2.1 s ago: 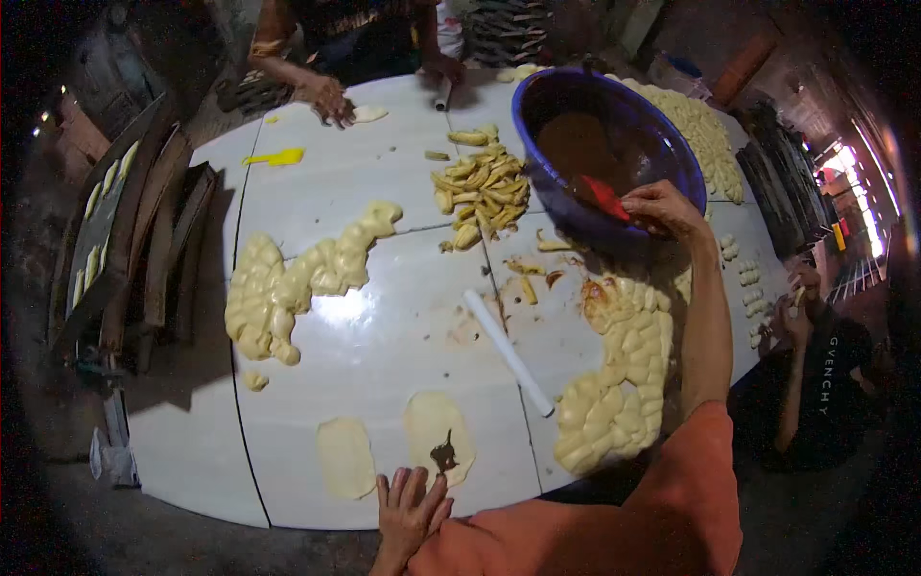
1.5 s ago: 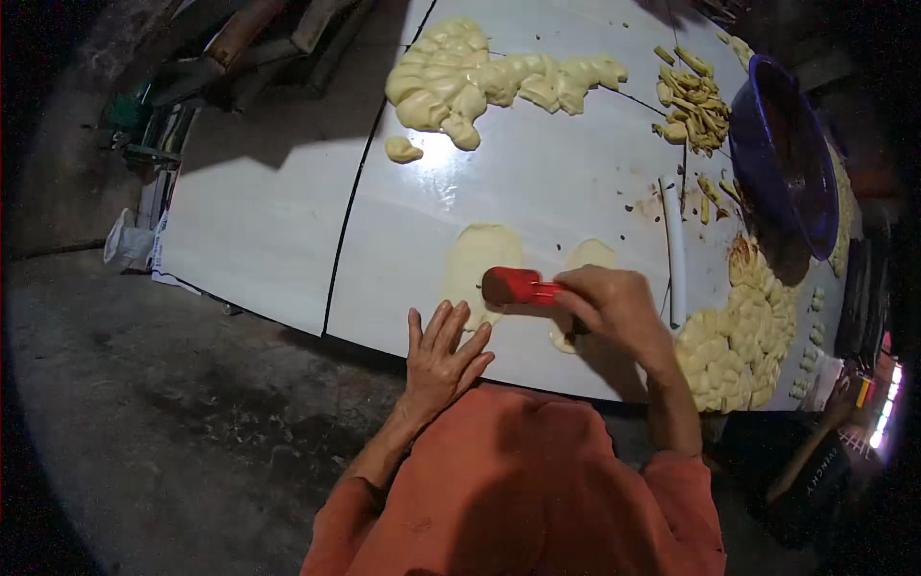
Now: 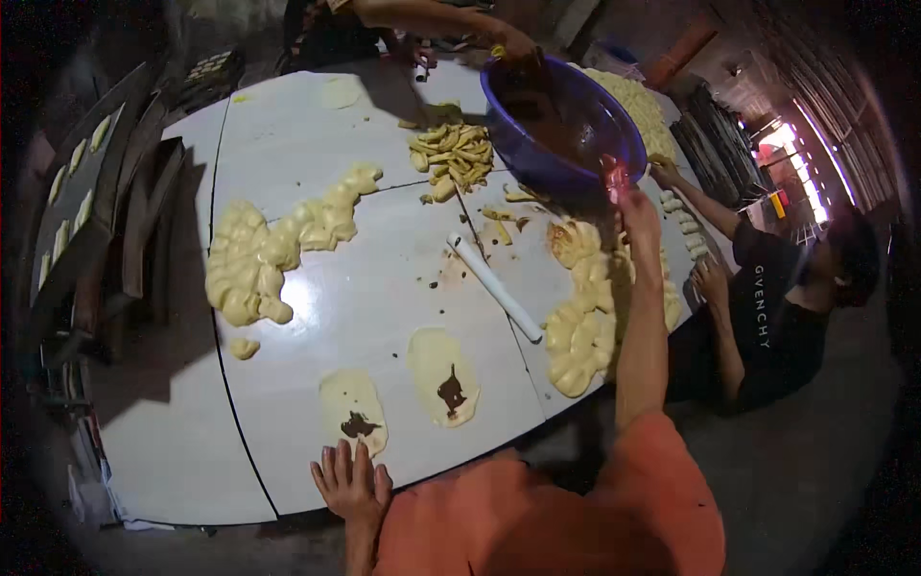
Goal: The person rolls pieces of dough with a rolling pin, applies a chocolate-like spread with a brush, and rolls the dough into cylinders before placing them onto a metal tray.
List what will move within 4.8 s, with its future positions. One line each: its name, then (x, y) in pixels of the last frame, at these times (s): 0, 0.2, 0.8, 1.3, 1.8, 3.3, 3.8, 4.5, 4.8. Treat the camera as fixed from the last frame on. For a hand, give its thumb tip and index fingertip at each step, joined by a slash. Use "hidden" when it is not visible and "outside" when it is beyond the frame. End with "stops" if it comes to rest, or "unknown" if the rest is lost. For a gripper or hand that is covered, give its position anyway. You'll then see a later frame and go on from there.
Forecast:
red spatula: (616, 181) (567, 160) (612, 176) (533, 246) hidden (542, 260) stops
banana slice: hidden hidden hidden hidden hidden (465, 337) (453, 391) stops
left hand: (376, 467)/(359, 446) (371, 472)/(355, 450) (372, 472)/(363, 451) (372, 475)/(361, 454) (371, 486)/(358, 461) (369, 479)/(357, 453) (369, 470)/(359, 446) (375, 465)/(365, 449) (407, 456)/(400, 444)
right hand: (610, 199)/(610, 204) (572, 168)/(581, 165) (618, 193)/(623, 189) (541, 239)/(550, 230) (465, 168)/(470, 164) (470, 338)/(468, 333) (469, 394)/(458, 383) (376, 432)/(369, 416) (457, 386)/(449, 378)

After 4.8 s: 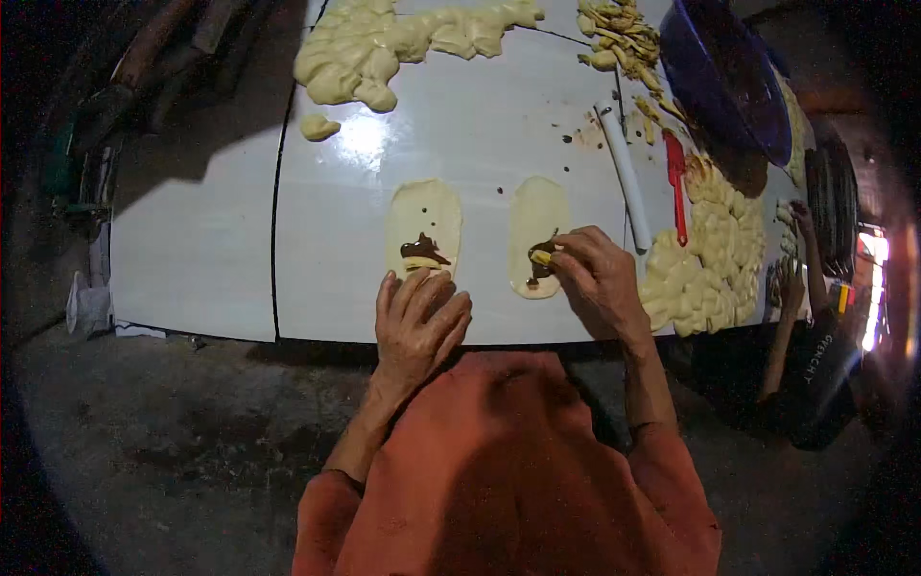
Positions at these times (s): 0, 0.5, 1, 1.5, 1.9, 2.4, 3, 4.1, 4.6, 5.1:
oval dough sheet: (538, 236) (540, 238) (544, 228) (542, 226) (542, 219) (538, 216) (540, 210) (540, 201) (537, 201) (536, 188)
left hand: (460, 313)/(460, 296) (519, 302)/(525, 288) (513, 255)/(515, 244) (528, 270)/(525, 255) (522, 269)/(525, 248) (517, 246)/(518, 231) (510, 236)/(517, 217) (514, 220)/(525, 193) (519, 218)/(526, 195) (513, 195)/(517, 171)
right hand: (557, 256)/(550, 244) (555, 297)/(555, 279) (574, 255)/(571, 240) (545, 277)/(552, 265) (553, 262)/(554, 242) (548, 237)/(553, 225) (564, 224)/(568, 207) (569, 224)/(562, 195) (556, 225)/(556, 197) (559, 206)/(557, 177)

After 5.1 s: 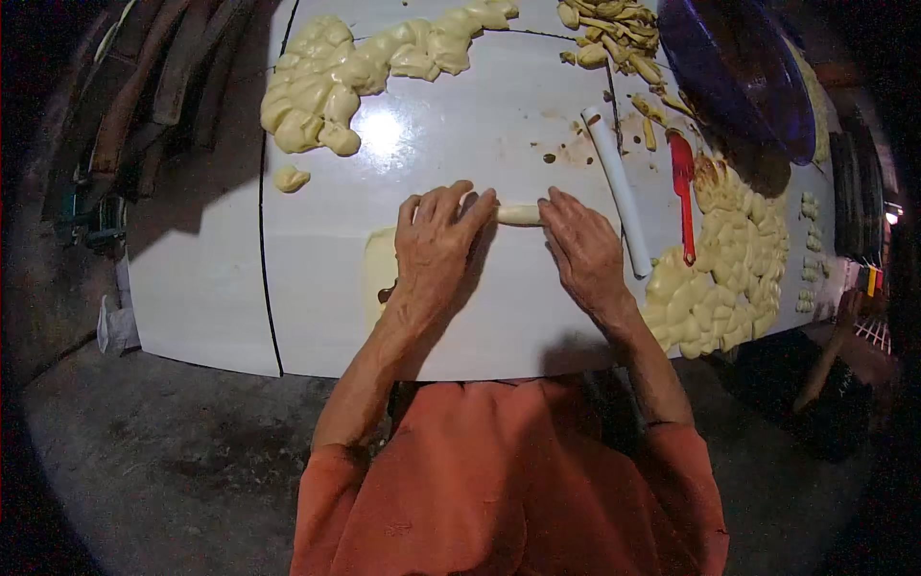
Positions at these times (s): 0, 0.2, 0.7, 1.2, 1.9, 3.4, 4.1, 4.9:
oval dough sheet: (518, 215) (517, 207) (515, 289) (524, 286) stops
long banana slice: hidden hidden hidden hidden (616, 72) (528, 222) (468, 253) (401, 308)
left hand: (491, 227)/(492, 201) (499, 220)/(501, 197) (494, 299)/(500, 278) (380, 325)/(372, 309) (367, 331)/(354, 317) (533, 232)/(528, 215) (461, 269)/(455, 250) (406, 326)/(399, 312)
right hand: (546, 230)/(540, 200) (536, 226)/(533, 195) (541, 304)/(535, 279) (621, 83)/(629, 71) (618, 78)/(627, 70) (559, 226)/(551, 216) (646, 161)/(640, 152) (433, 333)/(431, 306)

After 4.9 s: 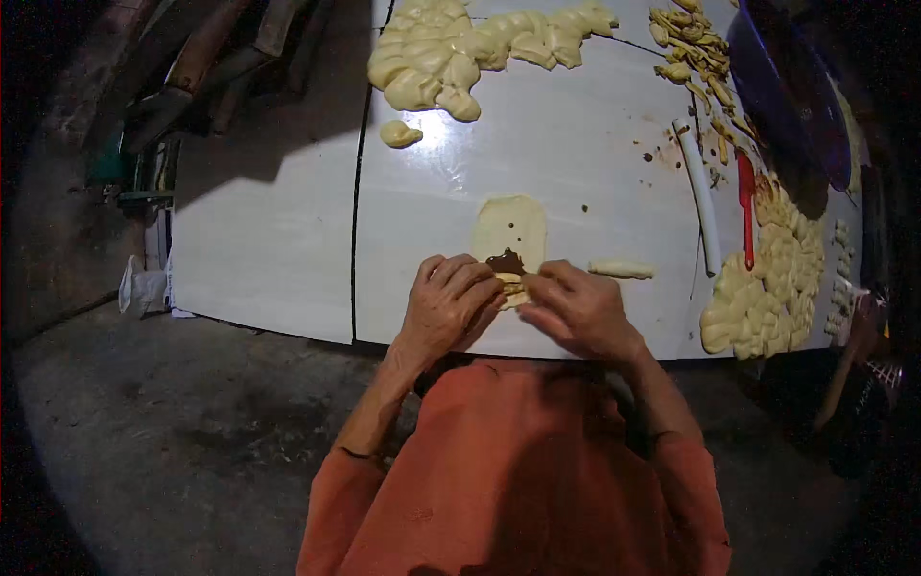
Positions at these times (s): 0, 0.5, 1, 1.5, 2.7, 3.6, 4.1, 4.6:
oval dough sheet: (509, 248) (509, 248) (509, 248) (509, 248) (508, 234) (508, 224) (510, 219) (512, 214)
long banana slice: (508, 278) (507, 277) (614, 215) (641, 197) stops
left hand: (498, 301)/(497, 285) (484, 295)/(491, 277) (474, 314)/(473, 297) (485, 300)/(483, 290) (484, 275)/(494, 251) (484, 250)/(492, 232) (484, 246)/(492, 225) (489, 233)/(493, 206)
right hand: (530, 308)/(533, 280) (512, 309)/(515, 295) (622, 241)/(625, 221) (528, 306)/(529, 293) (533, 276)/(531, 252) (531, 259)/(530, 236) (537, 259)/(533, 225) (542, 234)/(537, 201)

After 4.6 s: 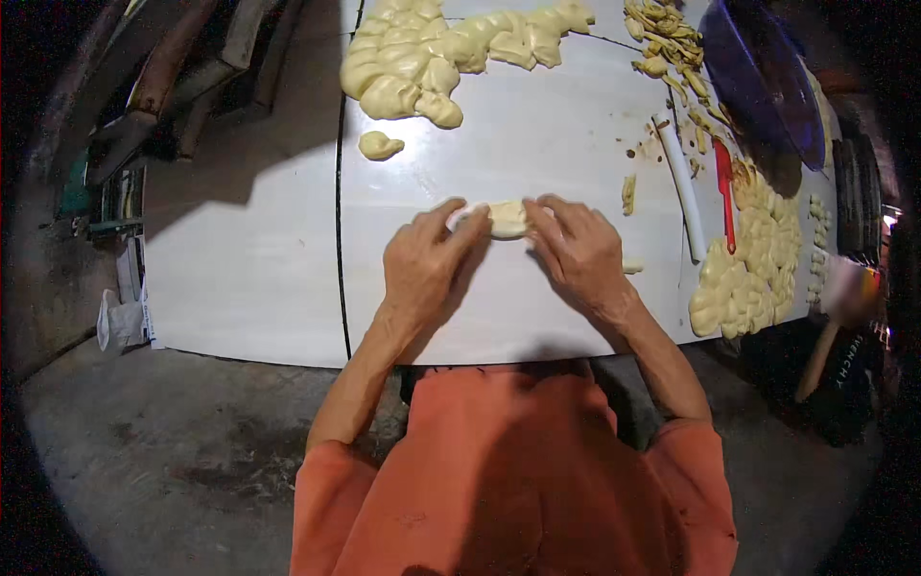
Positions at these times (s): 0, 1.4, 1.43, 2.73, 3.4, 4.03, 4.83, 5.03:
oval dough sheet: (632, 266) (614, 265) (617, 267) (103, 108) (102, 97) hidden hidden hidden
oval dough sheet: (507, 220) (610, 248) (611, 249) (128, 79) (103, 101) hidden hidden hidden
left hand: (480, 240)/(484, 212) (590, 258)/(592, 239) (591, 264)/(593, 243) (101, 138)/(94, 134) (94, 118)/(86, 124) (57, 227)/(55, 216) (290, 279)/(282, 253) (294, 288)/(282, 261)
right hand: (534, 237)/(528, 204) (632, 254)/(627, 237) (629, 262)/(627, 241) (165, 41)/(151, 32) (113, 66)/(115, 64) (179, 229)/(148, 204) (428, 286)/(470, 222) (546, 278)/(590, 235)

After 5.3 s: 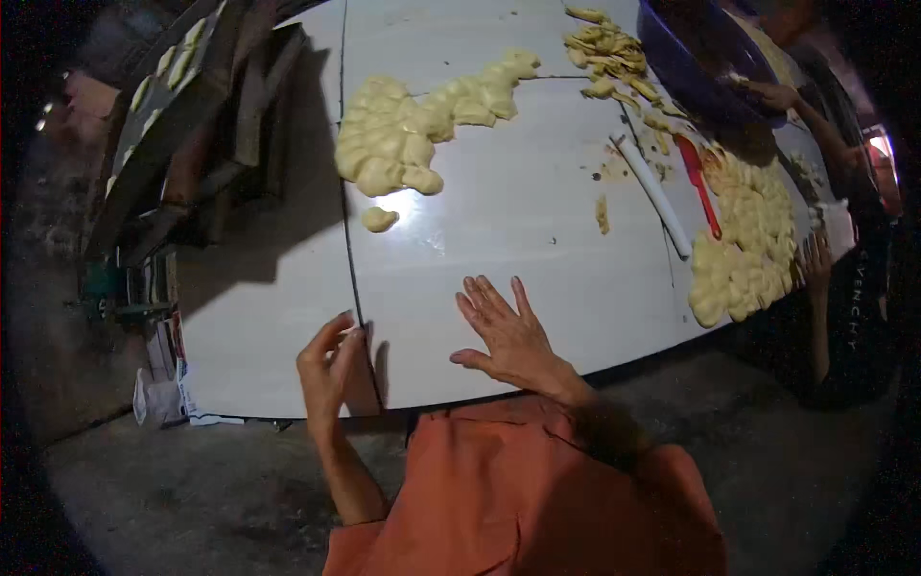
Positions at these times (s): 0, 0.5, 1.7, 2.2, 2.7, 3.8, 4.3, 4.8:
white rolling pin: (653, 194) (653, 194) (653, 194) (653, 194) (653, 194) (653, 194) (648, 167) (508, 301)
small lump of dough: hidden (441, 118) (484, 124) (532, 275) (497, 303) (491, 297) (496, 295) (500, 287)
left hand: (354, 330)/(345, 312) (400, 217)/(392, 200) (457, 130)/(453, 106) (453, 168)/(442, 140) (499, 320)/(489, 291) (514, 348)/(486, 298) (533, 358)/(506, 308) (504, 346)/(465, 306)
right hand: (466, 347)/(479, 289) (430, 187)/(444, 160) (501, 144)/(502, 136) (535, 306)/(533, 279) (516, 310)/(513, 291) (499, 357)/(486, 291) (631, 226)/(648, 190) (556, 299)/(547, 264)

